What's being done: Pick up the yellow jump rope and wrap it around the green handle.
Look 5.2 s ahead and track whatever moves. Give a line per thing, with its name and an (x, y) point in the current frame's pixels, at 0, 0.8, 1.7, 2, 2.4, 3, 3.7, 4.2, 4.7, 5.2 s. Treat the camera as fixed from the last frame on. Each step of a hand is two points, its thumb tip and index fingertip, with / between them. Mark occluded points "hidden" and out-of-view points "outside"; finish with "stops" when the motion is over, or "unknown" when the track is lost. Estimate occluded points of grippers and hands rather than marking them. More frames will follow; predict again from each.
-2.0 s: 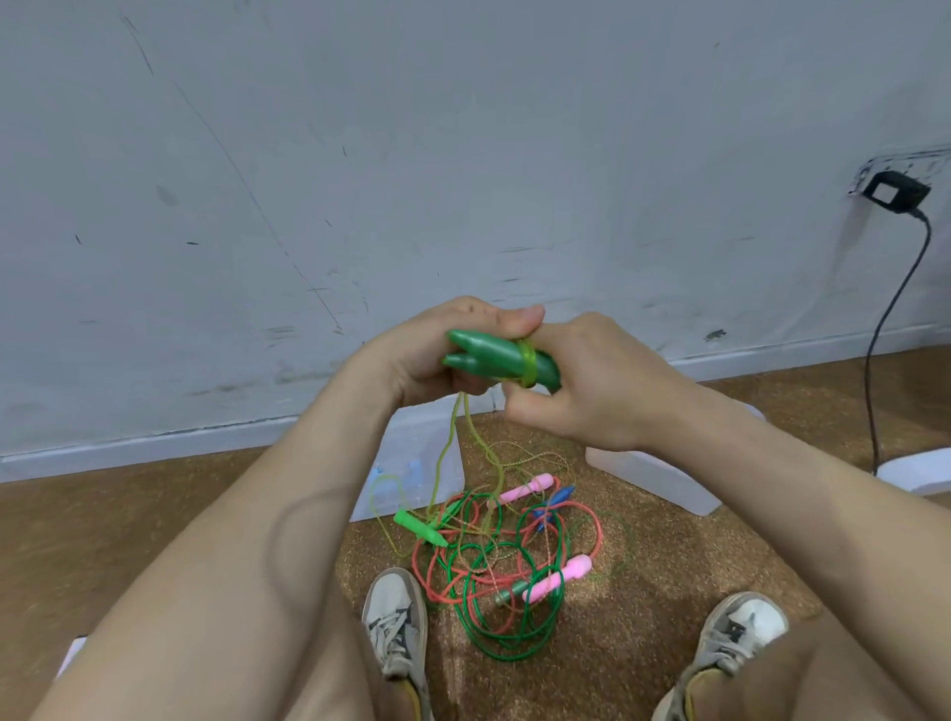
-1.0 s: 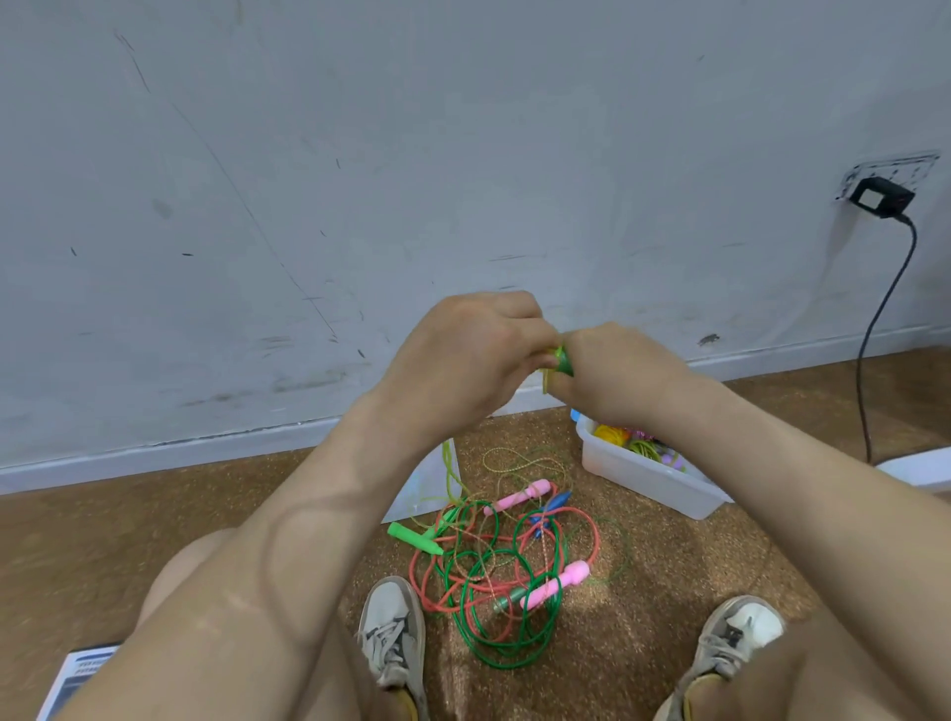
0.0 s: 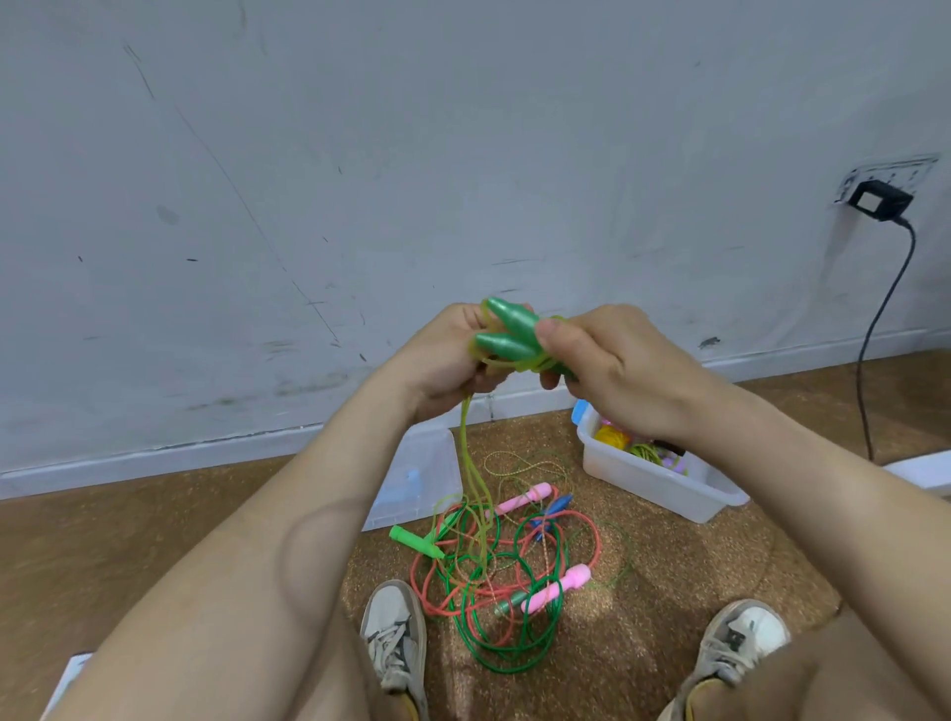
yellow jump rope with green handles: (520, 336) (561, 347) (567, 337) (589, 299) (563, 334) (555, 401) (584, 313) (544, 389) (561, 411) (557, 338)
left hand: (518, 341)/(522, 361) (569, 370)/(562, 374) (555, 348)/(542, 381) (569, 343)/(580, 364) (586, 366)/(575, 369) (561, 338)/(547, 377) (560, 386)/(570, 357) (558, 349)/(528, 350) (557, 345)/(550, 359) (557, 338)/(553, 361)
right hand: (540, 317)/(554, 390) (551, 313)/(575, 340) (573, 268)/(575, 331) (640, 264)/(625, 296) (592, 270)/(601, 300) (535, 310)/(565, 362) (634, 247)/(624, 301) (541, 304)/(567, 349) (539, 314)/(588, 365) (582, 262)/(593, 318)

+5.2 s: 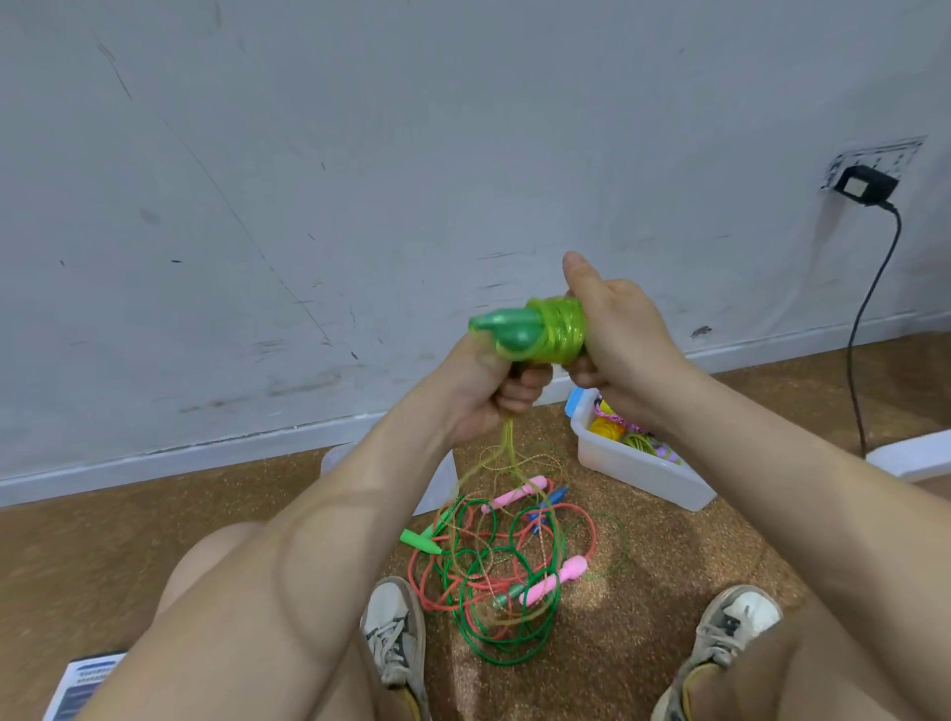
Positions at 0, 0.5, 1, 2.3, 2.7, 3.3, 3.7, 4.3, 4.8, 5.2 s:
yellow jump rope with green handles: (544, 330) (568, 289) (538, 356) (532, 327) (525, 440) (540, 339) (519, 328) (513, 311) (564, 280) (555, 296)
left hand: (544, 330)/(541, 353) (564, 356)/(565, 362) (551, 352)/(533, 330) (496, 347)/(506, 317) (483, 432)/(499, 414) (518, 312)/(525, 307) (496, 293)/(513, 283) (498, 282)/(511, 286) (538, 333)/(547, 354) (537, 335)/(528, 327)
right hand: (567, 253)/(579, 309) (589, 246)/(591, 290) (544, 270)/(571, 322) (551, 313)/(500, 325) (499, 427)/(508, 436) (527, 306)/(541, 335) (516, 298)/(499, 316) (513, 298)/(477, 282) (533, 275)/(584, 268) (529, 306)/(569, 270)

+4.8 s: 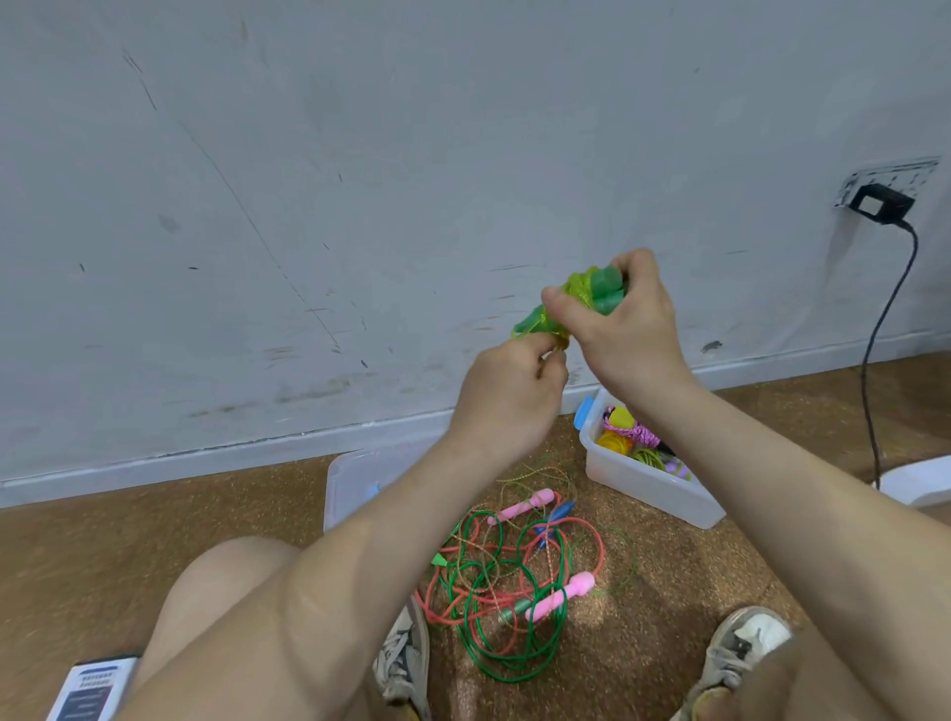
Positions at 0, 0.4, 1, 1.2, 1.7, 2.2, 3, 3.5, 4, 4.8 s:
yellow jump rope with green handles: (580, 296) (571, 312) (548, 352) (550, 365) (553, 320) (555, 329) (560, 320) (564, 324) (549, 322) (544, 316)
left hand: (552, 348)/(561, 369) (551, 350)/(542, 342) (526, 334)/(521, 342) (539, 350)/(523, 354) (523, 331)/(546, 312) (506, 328)/(529, 321) (516, 326)/(520, 309) (550, 332)/(552, 293) (511, 314)/(514, 319) (497, 300)/(507, 298)
right hand: (548, 290)/(600, 284) (543, 321)/(585, 286) (556, 363)/(554, 316) (521, 396)/(530, 355) (552, 321)/(531, 285) (549, 324)/(543, 301) (553, 307)/(545, 291) (543, 300)/(520, 307) (536, 293)/(516, 296) (540, 287)/(527, 284)

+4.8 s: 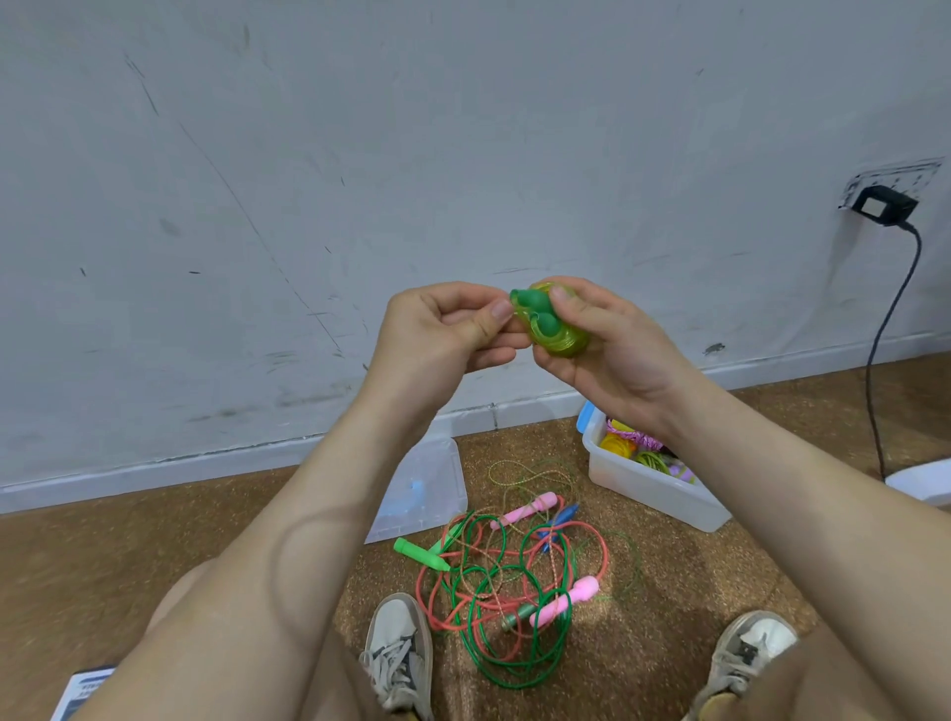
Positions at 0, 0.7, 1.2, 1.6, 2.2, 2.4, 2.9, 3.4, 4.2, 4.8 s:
yellow jump rope with green handles: (551, 321) (592, 305) (593, 316) (580, 332) (569, 346) (580, 363) (570, 327) (541, 323) (638, 373) (671, 410)
left hand: (504, 305)/(514, 304) (538, 317)/(547, 315) (547, 316)/(546, 304) (542, 334)/(534, 341) (563, 362)/(537, 358) (556, 348)/(540, 348) (540, 318)/(535, 317) (510, 307)/(502, 348) (608, 323)/(605, 313) (659, 383)/(667, 378)
right hand: (546, 292)/(534, 289) (565, 294)/(566, 275) (567, 299)/(570, 300) (551, 328)/(555, 309) (557, 326)/(549, 321) (551, 328)/(559, 341) (563, 306)/(555, 296) (544, 315)/(528, 280) (649, 391)/(621, 350) (701, 409)/(697, 390)

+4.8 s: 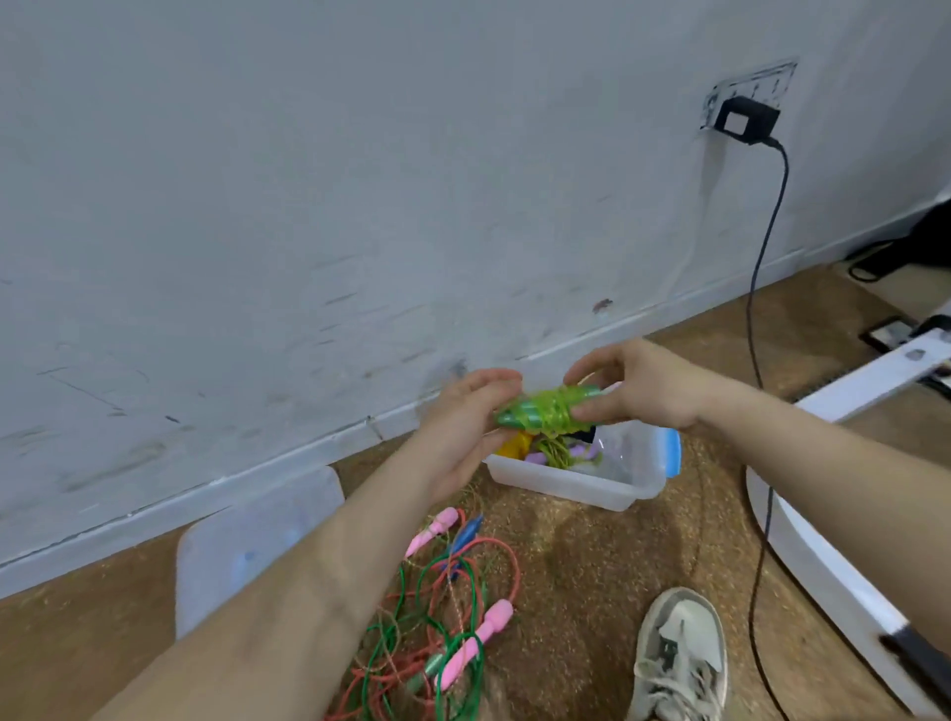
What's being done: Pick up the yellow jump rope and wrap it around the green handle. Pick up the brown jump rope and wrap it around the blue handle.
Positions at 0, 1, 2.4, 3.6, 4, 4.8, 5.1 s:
yellow jump rope with green handles: (547, 412) hidden hidden (514, 642) (514, 642) (514, 642) hidden
brown jump rope with blue handles: (461, 541) (464, 533) (125, 640) (388, 575) (406, 518) (327, 493) (307, 497)
left hand: (518, 392)/(528, 383) (468, 469)/(481, 477) unknown
right hand: (571, 418)/(565, 391) (554, 432)/(549, 440) outside (337, 462)/(341, 496) (205, 396)/(240, 434) (144, 494)/(181, 499) (104, 422)/(118, 445)

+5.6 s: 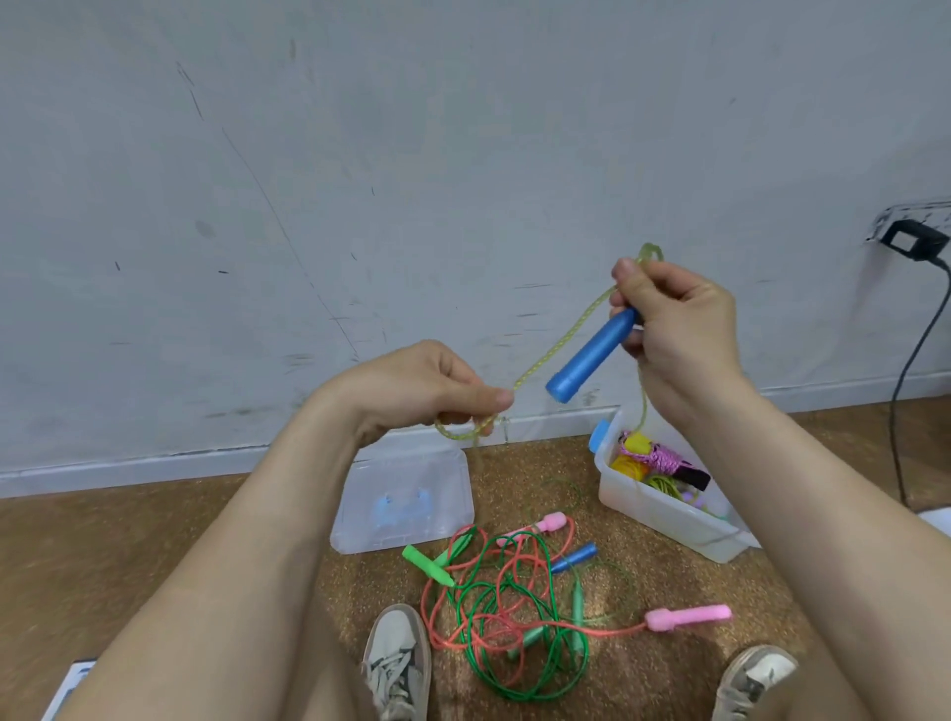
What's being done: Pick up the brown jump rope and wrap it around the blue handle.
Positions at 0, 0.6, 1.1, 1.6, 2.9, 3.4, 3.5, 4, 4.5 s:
brown jump rope with blue handles: (594, 352) (645, 371) (575, 484) (589, 361) (566, 395) (552, 393) (559, 395) (529, 377) (556, 379)
left hand: (520, 397)/(489, 428) (577, 429)/(559, 448) (391, 242)/(422, 253) (553, 451)/(563, 435) (572, 466)/(582, 429) (548, 390)/(553, 409) (561, 392)/(567, 413) (536, 413)/(549, 402) (556, 416)/(503, 425)
right hand: (618, 261)/(615, 272) (608, 260)/(603, 282) (478, 437)/(482, 439) (575, 250)/(567, 256) (611, 294)/(606, 306) (594, 274)/(539, 317) (592, 270)/(543, 313) (497, 377)/(488, 385) (523, 379)/(520, 386)

